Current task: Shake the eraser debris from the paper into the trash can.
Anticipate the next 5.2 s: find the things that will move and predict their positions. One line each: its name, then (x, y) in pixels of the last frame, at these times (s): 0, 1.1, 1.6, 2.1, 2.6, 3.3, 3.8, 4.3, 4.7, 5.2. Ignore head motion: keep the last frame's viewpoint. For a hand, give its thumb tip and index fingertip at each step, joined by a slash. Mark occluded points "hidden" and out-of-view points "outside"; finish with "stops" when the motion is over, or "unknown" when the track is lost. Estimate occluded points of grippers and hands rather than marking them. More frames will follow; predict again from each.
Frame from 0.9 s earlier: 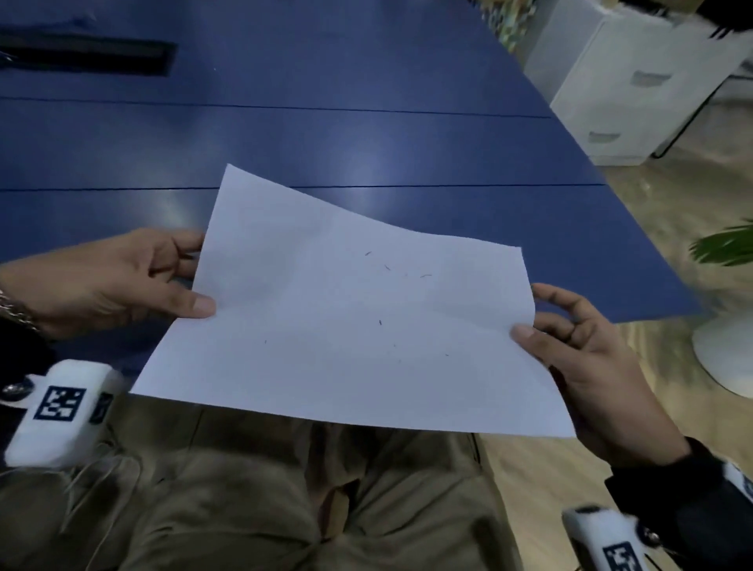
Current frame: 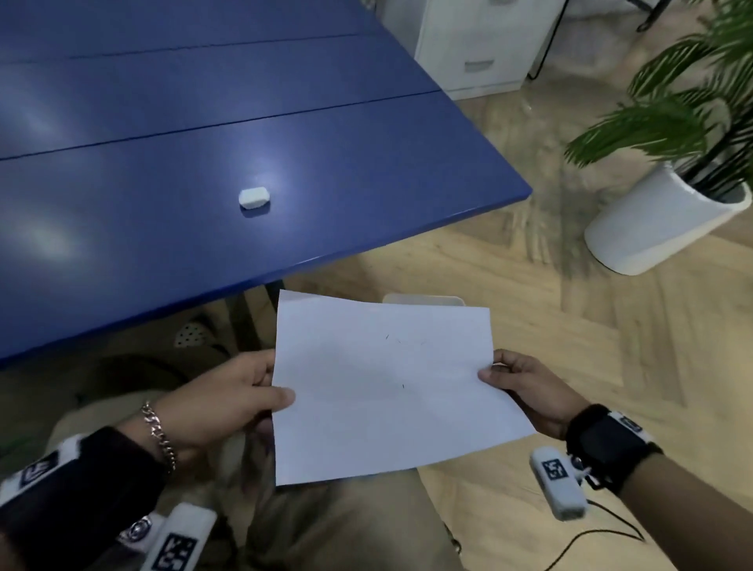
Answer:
white sheet of paper: (388, 384) (393, 301) (397, 311) (390, 317) (390, 325) (390, 332) (396, 311) (391, 313) (387, 314) (389, 331)
left hand: (297, 397)/(315, 373) (350, 308)/(350, 308) (351, 313)/(353, 311) (343, 306)/(352, 304) (357, 298)/(349, 310) (358, 309)/(357, 312) (358, 308)/(349, 316) (365, 300)/(357, 311) (357, 292)/(364, 297) (342, 283)/(334, 299)
right hand: (483, 376)/(478, 372) (372, 328)/(361, 306) (381, 318)/(381, 293) (450, 339)/(454, 350) (434, 361)/(433, 364) (441, 351)/(439, 353) (448, 311)/(464, 301) (410, 302)/(416, 283) (435, 315)/(443, 308) (444, 326)/(438, 327)

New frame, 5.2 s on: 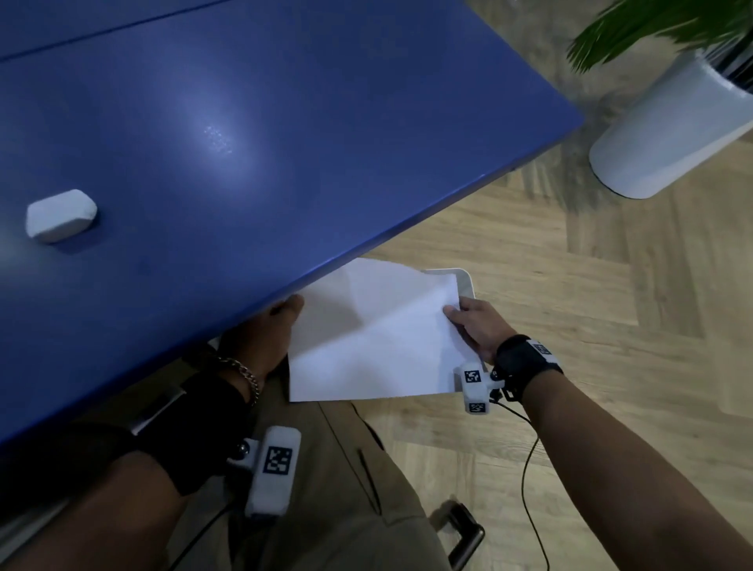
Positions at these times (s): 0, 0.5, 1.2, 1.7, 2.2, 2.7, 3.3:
white sheet of paper: (376, 334) (400, 314) (380, 360) (405, 465) outside hidden outside
left hand: (301, 291)/(296, 309) (319, 288)/(316, 302) (276, 328)/(291, 322) (181, 512)/(213, 476) unknown
right hand: (446, 311)/(437, 312) (352, 326)/(345, 284) (466, 333)/(455, 339) (572, 384)/(534, 377) unknown

